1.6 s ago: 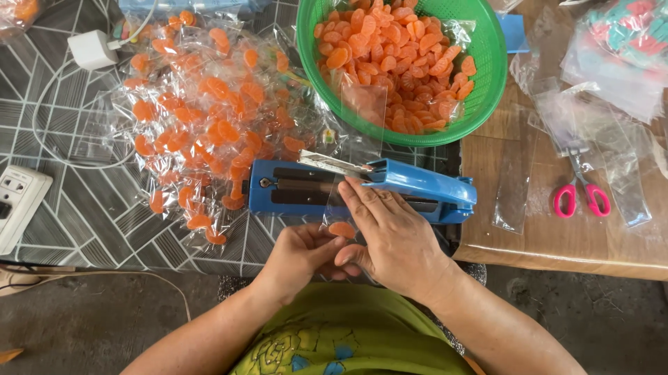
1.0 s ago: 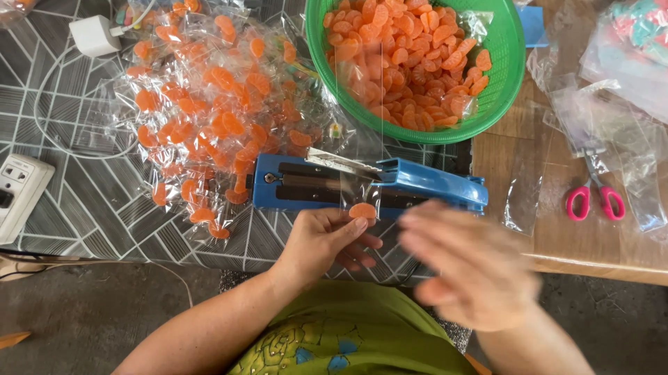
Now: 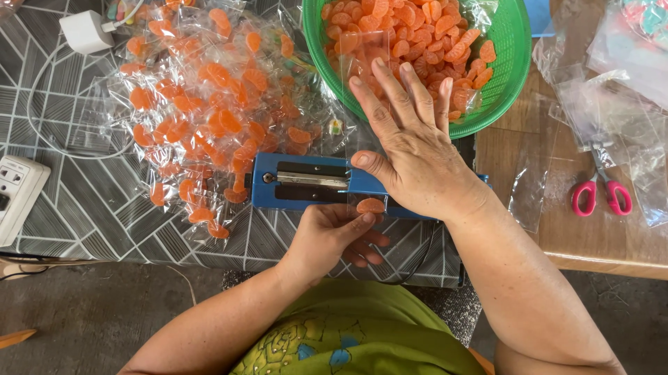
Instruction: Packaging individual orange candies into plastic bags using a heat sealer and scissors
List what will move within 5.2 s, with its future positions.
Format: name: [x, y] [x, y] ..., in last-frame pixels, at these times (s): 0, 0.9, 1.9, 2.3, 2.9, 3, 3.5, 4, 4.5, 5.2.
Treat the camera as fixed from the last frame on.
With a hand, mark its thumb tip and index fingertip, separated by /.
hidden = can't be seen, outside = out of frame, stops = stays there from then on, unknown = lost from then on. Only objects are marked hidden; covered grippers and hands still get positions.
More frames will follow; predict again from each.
clear plastic bag with an orange candy: [367, 161] [370, 169] [368, 169] [369, 170] [372, 161] [372, 161] [370, 162] [369, 162] [381, 159] [378, 192]
left hand: [372, 214]/[383, 215] [374, 212]/[376, 225] [373, 210]/[378, 225] [374, 210]/[381, 221] [376, 210]/[379, 222] [378, 212]/[380, 222] [376, 212]/[379, 223] [375, 215]/[379, 225] [377, 213]/[366, 222] [374, 224]/[392, 225]
right hand: [353, 159]/[354, 85] [348, 150]/[350, 87] [348, 150]/[349, 89] [349, 149]/[350, 88] [439, 200]/[453, 184] [416, 225]/[413, 214] [399, 212]/[372, 185] [381, 209]/[349, 184] [410, 216]/[383, 192] [395, 147]/[392, 74]

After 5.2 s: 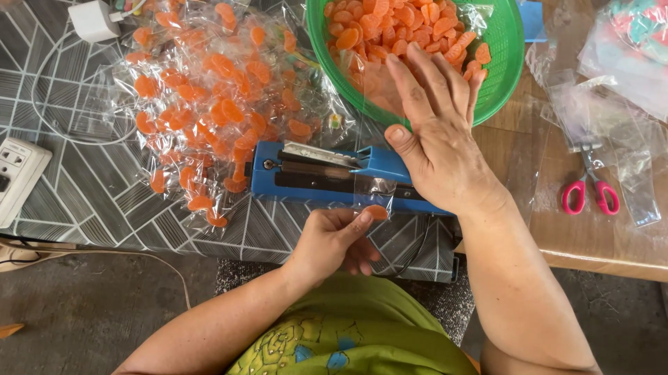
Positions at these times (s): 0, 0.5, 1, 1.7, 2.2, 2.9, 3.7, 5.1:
clear plastic bag with an orange candy: [375, 182] [375, 185] [375, 185] [374, 186] [375, 183] [378, 165] [394, 152] [391, 183]
left hand: [370, 213]/[387, 216] [372, 211]/[390, 214] [381, 218]/[389, 213] [380, 218]/[389, 214] [378, 216]/[387, 214] [376, 211]/[377, 226] [387, 210]/[371, 227] [378, 197]/[386, 211]
right hand: [392, 132]/[390, 64] [361, 134]/[366, 76] [357, 136]/[361, 80] [356, 136]/[359, 81] [365, 131]/[371, 76] [399, 206]/[378, 173] [417, 218]/[407, 186] [383, 131]/[394, 69]

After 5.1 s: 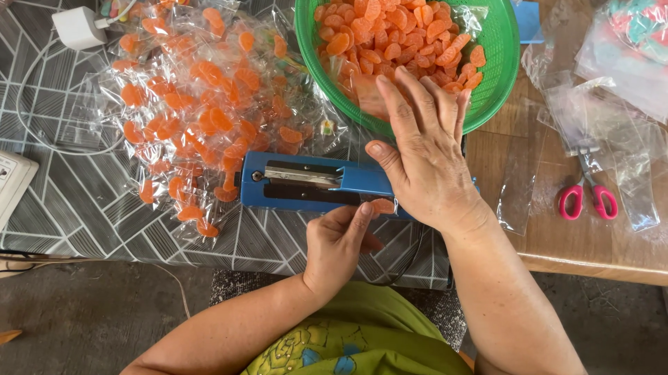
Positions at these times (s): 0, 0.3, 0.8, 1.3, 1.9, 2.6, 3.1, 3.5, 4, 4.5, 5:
clear plastic bag with an orange candy: [382, 193] [380, 193] [379, 195] [379, 196] [379, 181] [379, 170] [383, 173] [385, 172] [368, 205] [359, 205] [349, 242]
left hand: [369, 207]/[378, 220] [368, 206]/[376, 220] [373, 214]/[377, 226] [377, 221]/[378, 221] [370, 213]/[384, 222] [366, 213]/[377, 225] [368, 211]/[377, 224] [375, 220]/[378, 227] [357, 241]/[356, 223] [368, 225]/[375, 225] [358, 231]/[373, 222]
right hand: [370, 143]/[381, 79] [358, 145]/[370, 85] [355, 148]/[363, 87] [358, 145]/[364, 87] [417, 135]/[422, 87] [390, 218]/[363, 188] [411, 220]/[387, 194] [423, 232]/[416, 213] [368, 261]/[360, 257] [414, 246]/[413, 234] [414, 85]/[409, 56]

